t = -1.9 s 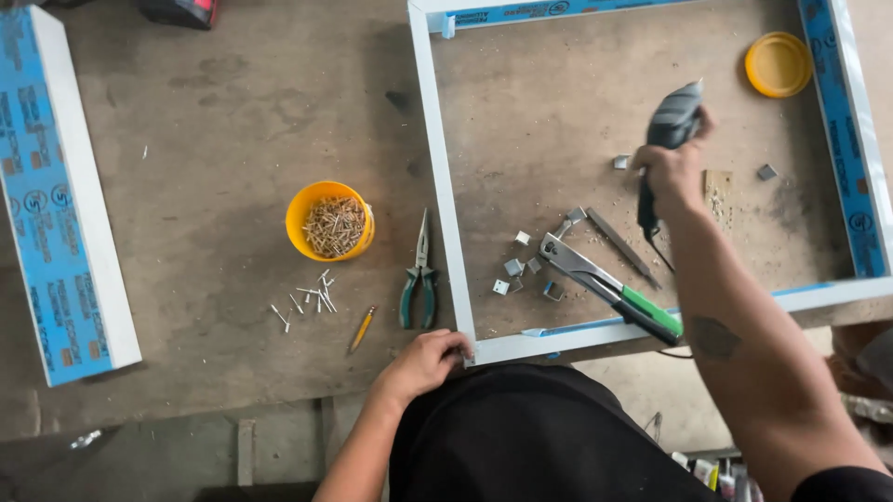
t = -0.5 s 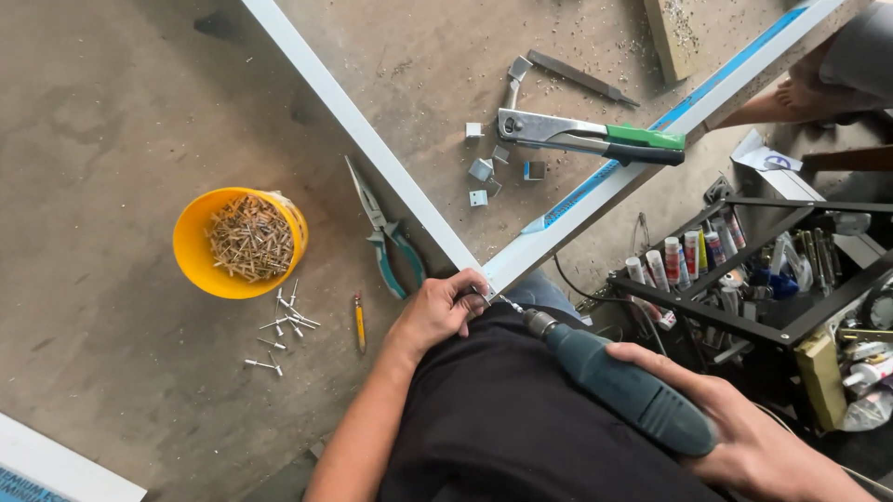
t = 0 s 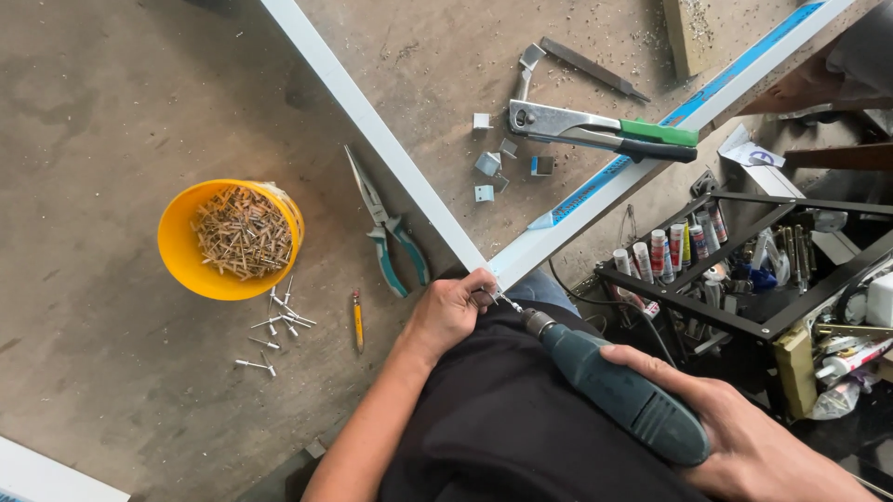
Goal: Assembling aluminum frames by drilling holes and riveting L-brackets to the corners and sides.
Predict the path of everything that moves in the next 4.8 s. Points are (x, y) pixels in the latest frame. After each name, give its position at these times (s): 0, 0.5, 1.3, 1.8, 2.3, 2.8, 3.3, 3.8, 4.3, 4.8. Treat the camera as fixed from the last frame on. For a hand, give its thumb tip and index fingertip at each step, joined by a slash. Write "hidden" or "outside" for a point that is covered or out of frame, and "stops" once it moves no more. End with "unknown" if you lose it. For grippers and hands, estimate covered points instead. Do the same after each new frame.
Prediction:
dark teal corded electric drill: (621, 393) (613, 393) (597, 389) (593, 382) (586, 384) (577, 383) (718, 380) outside outside outside
left hand: (464, 304)/(491, 298) (461, 306)/(490, 298) (465, 304)/(491, 300) (455, 307)/(493, 297) (459, 302)/(495, 296) (461, 301)/(492, 295) (455, 305)/(492, 296) (493, 248)/(500, 239) (587, 133)/(533, 129) (622, 120)/(571, 129)
right hand: (643, 450)/(592, 352) (636, 453)/(591, 353) (633, 459)/(566, 335) (622, 462)/(568, 336) (606, 470)/(560, 341) (597, 469)/(554, 346) (780, 483)/(711, 328) (879, 77)/outside outside outside

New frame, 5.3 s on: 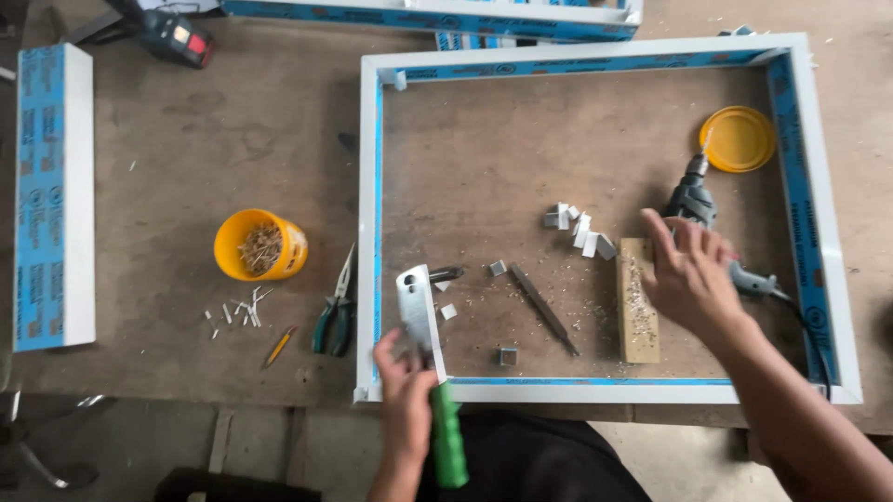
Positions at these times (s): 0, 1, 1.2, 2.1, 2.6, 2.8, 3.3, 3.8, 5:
hand rivet gun with green and black handles: (430, 365) (239, 462) (233, 464) (141, 447) (144, 438) (147, 438) (148, 441) (148, 442) (393, 465)
white blind rivet: hidden hidden hidden hidden hidden (116, 342) (21, 376) (5, 388) (357, 378)
left hand: (432, 374)/(403, 334) outside/(226, 488) outside/(225, 493) outside/(137, 466) outside/(142, 461) outside/(144, 462) outside/(147, 461) (123, 501)/(147, 464) (297, 412)/(306, 383)
right hand: (643, 270)/(647, 214) (261, 289)/(260, 284) (269, 286)/(268, 282) (267, 300)/(262, 290) (242, 307)/(254, 305) (130, 346)/(124, 349) (28, 380)/(31, 372) (14, 381)/(33, 388) (348, 484)/(361, 431)

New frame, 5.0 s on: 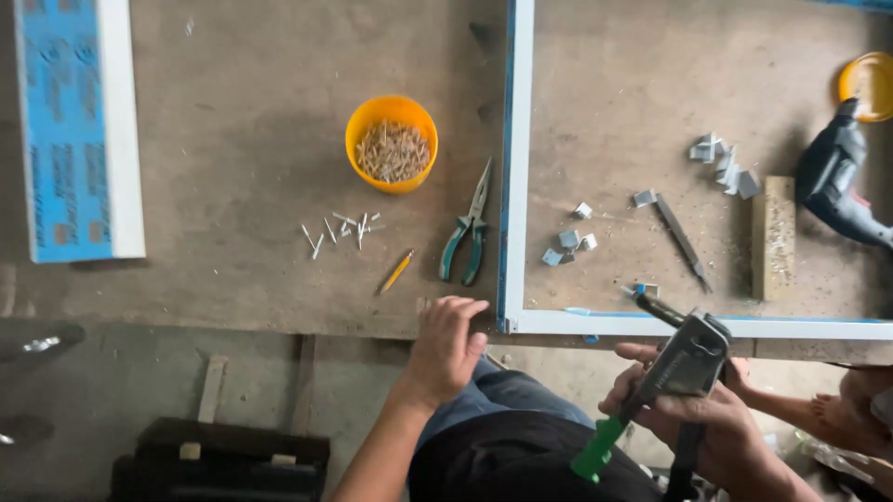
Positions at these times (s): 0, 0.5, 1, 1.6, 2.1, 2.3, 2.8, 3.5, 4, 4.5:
hand rivet gun with green and black handles: (675, 383) (617, 370) (598, 376) (594, 375) (592, 370) (586, 373) stops
white blind rivet: (624, 290) (544, 308) (525, 326) hidden hidden hidden hidden hidden hidden hidden
left hand: (481, 336)/(483, 305) (516, 328)/(506, 302) (514, 326)/(510, 308) (508, 327)/(501, 304) (507, 326)/(501, 306) (516, 327)/(504, 301) (514, 328)/(505, 323) (514, 328)/(503, 328) stops
right hand: (664, 402)/(618, 350) (631, 414)/(592, 355) (611, 415)/(581, 394) (604, 412)/(579, 388) (603, 404)/(584, 380) (584, 405)/(566, 376) (560, 381)/(567, 375) (584, 407)/(578, 387) (554, 378)/(577, 380) (549, 378)/(579, 389)

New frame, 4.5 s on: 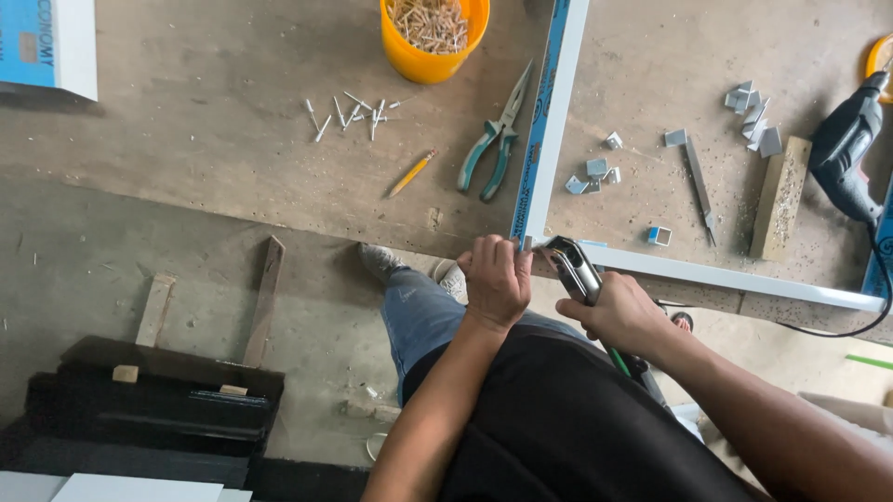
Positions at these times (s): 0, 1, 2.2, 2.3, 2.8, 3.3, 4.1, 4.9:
hand rivet gun with green and black handles: (597, 307) (608, 314) (601, 311) (593, 312) (614, 320) (610, 312) (610, 305) (410, 232)
left hand: (530, 251)/(516, 258) (529, 251)/(514, 257) (526, 253)/(514, 257) (526, 254)/(514, 258) (527, 252)/(514, 257) (528, 252)/(515, 257) (524, 251)/(516, 259) (432, 250)/(433, 184)
right hand: (558, 309)/(587, 322) (599, 343)/(600, 321) (561, 317)/(585, 324) (565, 334)/(590, 322) (614, 335)/(594, 327) (602, 345)/(594, 327) (566, 304)/(592, 317) (416, 266)/(405, 210)

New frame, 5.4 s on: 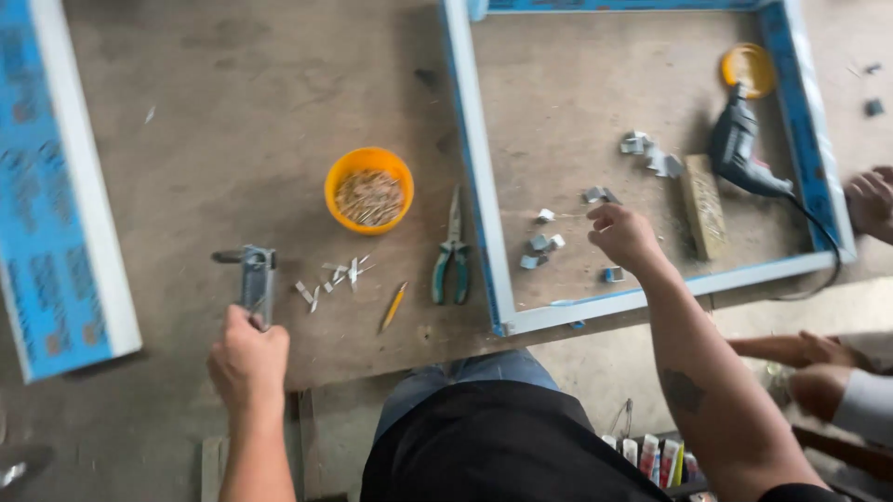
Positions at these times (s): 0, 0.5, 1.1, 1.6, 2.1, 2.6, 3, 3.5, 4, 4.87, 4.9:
hand rivet gun with green and black handles: (255, 314) (257, 294) stops
short square aluminum tube piece with blue film: (613, 275) (607, 272) (551, 308) (520, 325) stops
left hand: (261, 333)/(256, 330) (287, 305)/(234, 274) (520, 323)/(531, 319) (380, 311)/(387, 312) (381, 317)/(382, 313) (386, 314)/(380, 309) (383, 315)/(377, 308) (375, 322)/(375, 316) stops
right hand: (595, 235)/(589, 221) (607, 271)/(604, 263) (559, 323)/(558, 292) (518, 345)/(519, 318) (515, 346)/(510, 311) (512, 338)/(506, 319) (514, 334)/(509, 317) (519, 340)/(511, 310) (508, 337)/(505, 316) stops

